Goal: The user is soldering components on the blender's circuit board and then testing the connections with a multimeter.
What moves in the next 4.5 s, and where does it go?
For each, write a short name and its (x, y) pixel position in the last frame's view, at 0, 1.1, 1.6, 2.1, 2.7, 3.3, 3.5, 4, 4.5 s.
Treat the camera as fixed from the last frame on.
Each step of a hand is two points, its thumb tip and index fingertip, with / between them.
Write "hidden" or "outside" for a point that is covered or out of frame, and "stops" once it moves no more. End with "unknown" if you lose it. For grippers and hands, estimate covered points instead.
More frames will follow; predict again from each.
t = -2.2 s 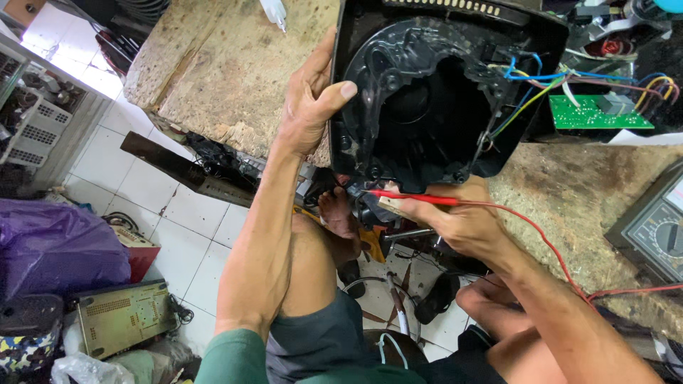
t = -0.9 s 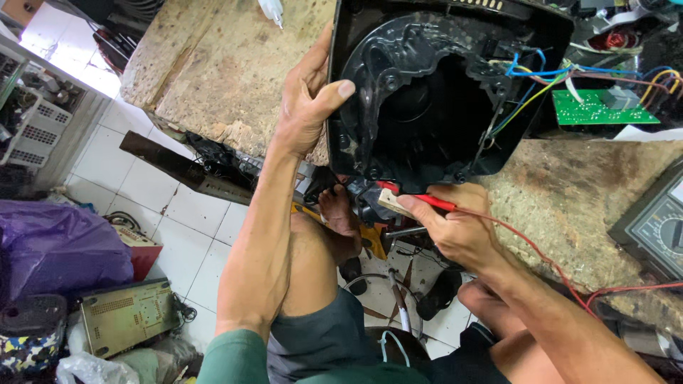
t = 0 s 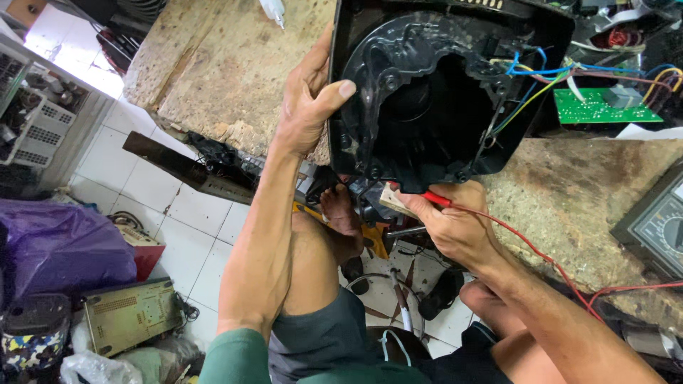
black plastic blender base cover: (440, 85) (438, 87) (438, 87) (437, 88) (434, 90) (431, 89) (431, 89) (425, 86) (426, 87)
red multimeter probe: (425, 195) (415, 196) (421, 193) (434, 198) (492, 188) (461, 195) (469, 194) (478, 189) (479, 191)
left hand: (353, 85)/(338, 24) (352, 84)/(338, 23) (353, 84)/(340, 19) (350, 86)/(337, 22) (351, 83)/(345, 23) (350, 83)/(344, 25) (350, 82)/(343, 22) (348, 81)/(348, 30) (350, 81)/(354, 38)
right hand: (399, 194)/(398, 187) (393, 199)/(404, 208) (392, 196)/(398, 195) (409, 196)/(431, 226) (460, 179)/(464, 188) (435, 191)/(433, 194) (444, 180)/(463, 197) (452, 178)/(460, 183) (456, 178)/(462, 185)

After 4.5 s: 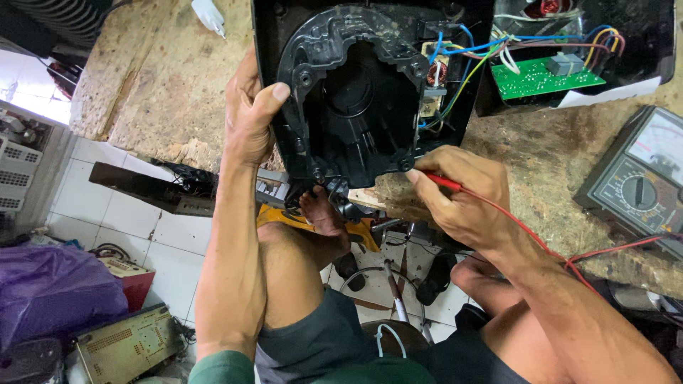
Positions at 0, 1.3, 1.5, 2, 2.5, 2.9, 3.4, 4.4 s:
red multimeter probe: (435, 179) (408, 192) (430, 188) (432, 182) (376, 204) (371, 200) (372, 204) (344, 201)
left hand: (287, 85)/(289, 40) (287, 85)/(279, 22) (289, 89)/(266, 29) stops
right hand: (411, 169)/(419, 175) (385, 194)/(388, 187) (406, 174)/(428, 197) (402, 164)/(416, 186) (352, 196)/(355, 198) (349, 195)/(357, 192) (349, 197)/(353, 196) (335, 204)/(331, 193)

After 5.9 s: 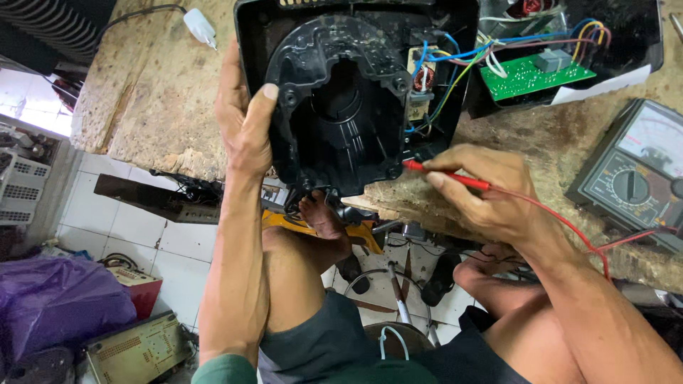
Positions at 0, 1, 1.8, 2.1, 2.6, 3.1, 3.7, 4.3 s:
black plastic blender base cover: (357, 92) (349, 78) (351, 80) (353, 83) (354, 82) (356, 85) (356, 86) (363, 85)
red multimeter probe: (448, 176) (410, 188) (419, 183) (417, 186) (416, 187) (414, 182) (413, 185) (383, 204)
right hand: (432, 175)/(429, 169) (398, 182)/(401, 184) (396, 182)/(401, 175) (394, 186)/(395, 177) (394, 182)/(396, 178) (395, 181)/(402, 186) (389, 183)/(397, 185) (359, 197)/(368, 202)

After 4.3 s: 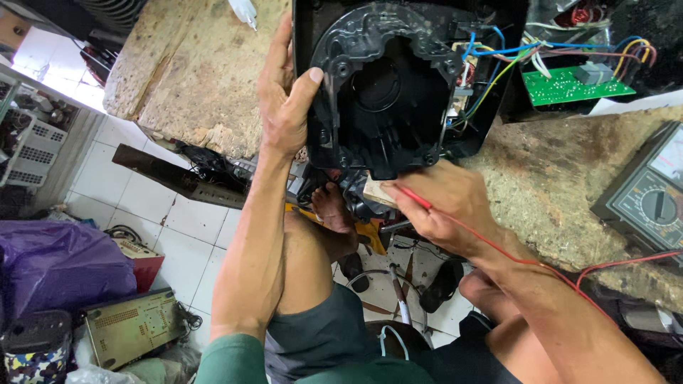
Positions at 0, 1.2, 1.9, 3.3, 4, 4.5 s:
red multimeter probe: (412, 196) (410, 187) (383, 191) (479, 171) (477, 168) (470, 176)
right hand: (389, 186)/(396, 192) (387, 182)/(409, 194) (369, 196)/(362, 178) (460, 170)/(459, 170) (459, 159)/(459, 160) (444, 165)/(446, 169)

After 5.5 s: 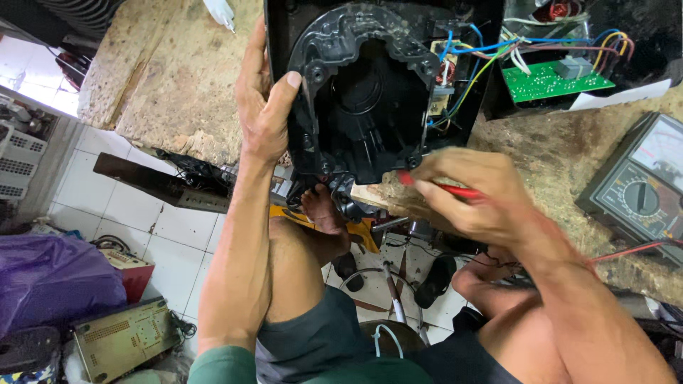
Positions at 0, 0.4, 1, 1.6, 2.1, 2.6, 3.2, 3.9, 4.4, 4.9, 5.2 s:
black plastic blender base cover: (379, 79) (379, 73) (381, 62) (368, 77) (374, 86) (372, 78) (365, 73) (363, 78) (365, 9) (359, 36) (359, 38)
black blender body with motor and green circuit board: (576, 41) (576, 41) (576, 41) (576, 41) (576, 41) (576, 41) outside (573, 2) (592, 22) (580, 38) (578, 36)
red multimeter probe: (446, 188) (486, 224) (474, 192) (447, 187) (440, 190) (533, 145) (605, 87) (641, 84) (608, 114) (578, 138) (577, 135)
left hand: (295, 75)/(264, 19) (296, 70)/(271, 12) (293, 71)/(269, 13) (291, 76)/(263, 14) (297, 79)/(270, 13) (292, 68)/(263, 2) (290, 71)/(262, 5) (292, 70)/(262, 9) (290, 5)/outside (293, 31)/(272, 2) (298, 46)/(277, 12)
right hand: (417, 184)/(421, 187) (461, 229)/(462, 230) (453, 195)/(446, 187) (424, 175)/(431, 182) (418, 187)/(421, 179) (515, 143)/(504, 135) (566, 96)/(588, 68) (557, 111)/(621, 60) (543, 129)/(576, 127) (515, 153)/(546, 146) (513, 163)/(549, 145)

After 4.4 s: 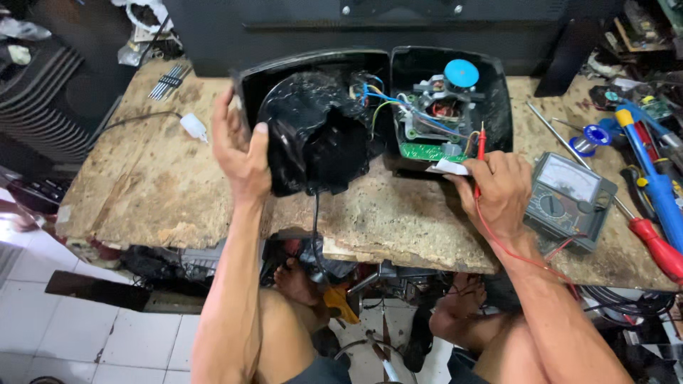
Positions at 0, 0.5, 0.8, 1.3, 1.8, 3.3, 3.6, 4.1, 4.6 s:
black plastic blender base cover: (314, 119) (310, 134) (310, 135) (315, 134) (315, 134) (310, 132) (312, 132) (310, 126) (323, 112)
red multimeter probe: (480, 158) (468, 176) (467, 174) (471, 170) (475, 173) (519, 173) (549, 125) (518, 151) (532, 129)
left hand: (261, 122)/(225, 87) (261, 136)/(242, 119) (265, 146)/(246, 126) (256, 205)/(258, 189) (327, 314)/(334, 292) (254, 147)/(244, 138) (262, 147)/(250, 140) (254, 139)/(258, 132) (264, 108)/(274, 114)
right hand: (447, 174)/(466, 169) (434, 193)/(453, 184) (436, 200)/(454, 183) (436, 192)/(454, 180) (447, 198)/(460, 185) (481, 195)/(494, 166) (498, 132)/(529, 113) (478, 139)/(489, 123) (507, 148)/(517, 119)

